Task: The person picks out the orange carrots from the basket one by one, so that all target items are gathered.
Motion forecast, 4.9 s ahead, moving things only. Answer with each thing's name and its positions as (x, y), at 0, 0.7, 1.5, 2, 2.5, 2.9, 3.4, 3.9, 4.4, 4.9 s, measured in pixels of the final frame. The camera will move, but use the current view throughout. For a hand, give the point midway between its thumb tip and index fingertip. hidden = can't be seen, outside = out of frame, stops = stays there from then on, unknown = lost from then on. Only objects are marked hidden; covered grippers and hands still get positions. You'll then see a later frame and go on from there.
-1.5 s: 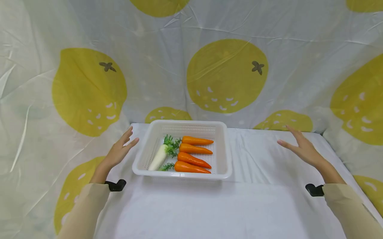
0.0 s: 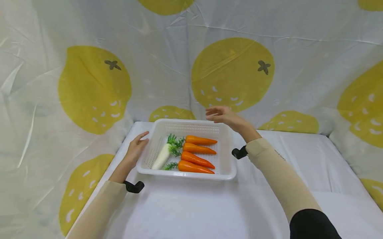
orange carrot: (199, 141) (199, 141) (195, 141) (194, 141) (195, 140) (198, 133) (209, 124) (237, 124) (258, 132) (261, 139)
right hand: (203, 114) (189, 130) (188, 140) (187, 140) (188, 139) (191, 132) (201, 122) (229, 122) (249, 130) (254, 137)

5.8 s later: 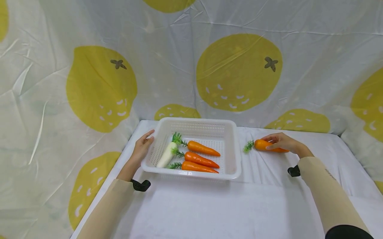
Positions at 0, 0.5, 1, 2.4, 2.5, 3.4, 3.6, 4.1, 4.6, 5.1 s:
right hand: (261, 144) (260, 143) (261, 140) (222, 111) (217, 110) (193, 126) (192, 130) (191, 138) (192, 142) (192, 147)

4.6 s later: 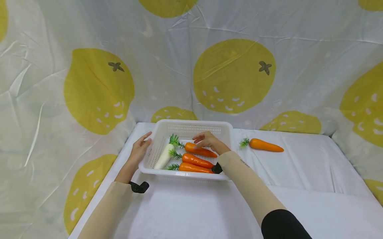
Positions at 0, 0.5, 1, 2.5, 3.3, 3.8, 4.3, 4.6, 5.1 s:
orange carrot: (199, 149) (199, 150) (197, 147) (220, 140) (254, 141) (267, 146) (268, 153) (267, 156) (265, 157)
right hand: (189, 144) (190, 149) (189, 146) (211, 139) (246, 140) (260, 145) (261, 153) (260, 155) (258, 156)

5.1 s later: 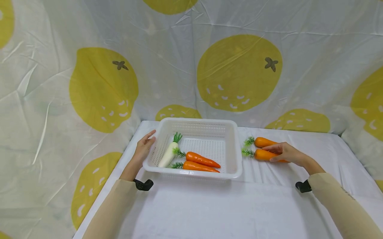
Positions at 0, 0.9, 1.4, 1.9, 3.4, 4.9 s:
right hand: (263, 155) (264, 147) (252, 131) (232, 120) (190, 135) (192, 158)

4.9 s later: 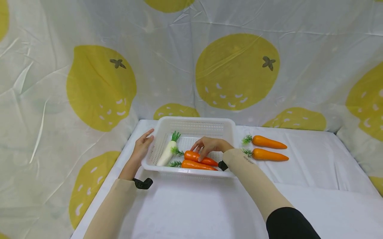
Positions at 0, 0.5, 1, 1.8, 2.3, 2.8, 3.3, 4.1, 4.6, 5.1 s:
dark orange carrot: (199, 158) (199, 157) (197, 152) (196, 146) (209, 146) (234, 146) (257, 151) (273, 165) (271, 169) (270, 172)
right hand: (190, 157) (190, 157) (188, 151) (187, 145) (199, 144) (225, 144) (250, 149) (266, 162) (263, 166) (263, 170)

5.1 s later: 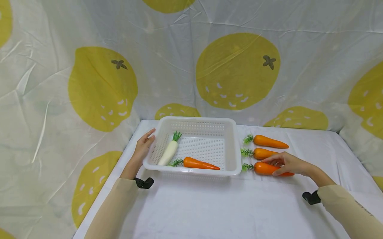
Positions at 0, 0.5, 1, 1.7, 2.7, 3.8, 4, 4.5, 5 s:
dark orange carrot: (271, 169) (270, 169) (279, 171) stops
right hand: (265, 169) (265, 167) (261, 149) (228, 120) (187, 128) (188, 155) (189, 158) (191, 163) (191, 163)

